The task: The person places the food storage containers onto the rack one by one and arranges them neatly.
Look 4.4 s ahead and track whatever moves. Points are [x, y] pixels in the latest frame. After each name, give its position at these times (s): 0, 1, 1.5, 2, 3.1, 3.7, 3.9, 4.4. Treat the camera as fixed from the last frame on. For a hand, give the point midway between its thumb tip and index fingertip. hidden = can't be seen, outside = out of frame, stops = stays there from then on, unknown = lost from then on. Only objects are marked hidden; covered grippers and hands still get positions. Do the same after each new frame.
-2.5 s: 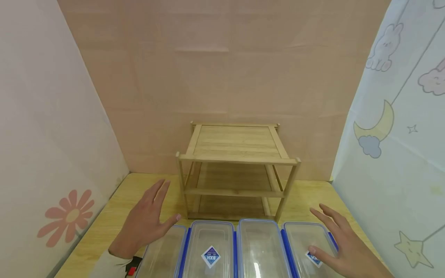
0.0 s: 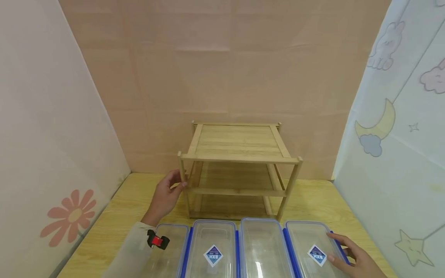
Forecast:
clear container with dark blue clips and diamond label: [316, 254] [317, 255] [318, 254] [321, 252] [321, 249] [320, 244] [319, 242] [314, 235]
right hand: [335, 248] [336, 248] [337, 245] [341, 240] [342, 232] [343, 226] [344, 225] [341, 216]

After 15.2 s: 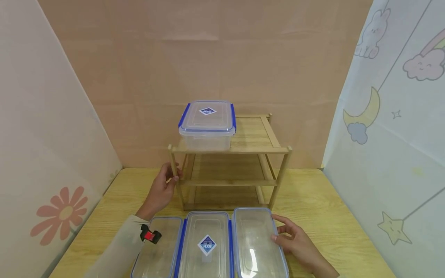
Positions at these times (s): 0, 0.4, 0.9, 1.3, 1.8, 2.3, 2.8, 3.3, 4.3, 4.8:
clear container with light blue rim: [259, 244] [259, 244] [261, 245] [262, 246] [265, 241] [268, 238] [271, 234] [273, 224] [278, 200] [279, 181]
right hand: [277, 230] [279, 230] [281, 231] [283, 231] [287, 226] [291, 221] [294, 215] [299, 203] [305, 177] [307, 158]

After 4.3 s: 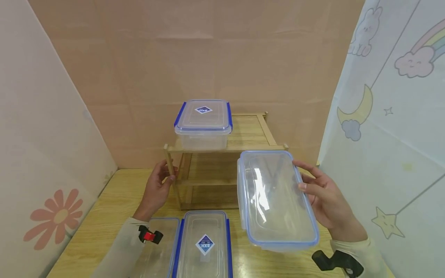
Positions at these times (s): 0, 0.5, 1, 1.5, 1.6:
clear container with light blue rim: [276, 199] [277, 180] [273, 158] [270, 140] [268, 136]
right hand: [302, 176] [305, 156] [300, 134] [296, 117] [295, 114]

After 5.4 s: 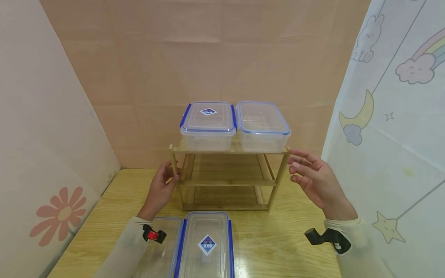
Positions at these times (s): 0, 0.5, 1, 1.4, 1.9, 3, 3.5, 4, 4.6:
right hand: [297, 159] [281, 183] [263, 208] [250, 228] [241, 250] [231, 265] [231, 265] [232, 263] [238, 258]

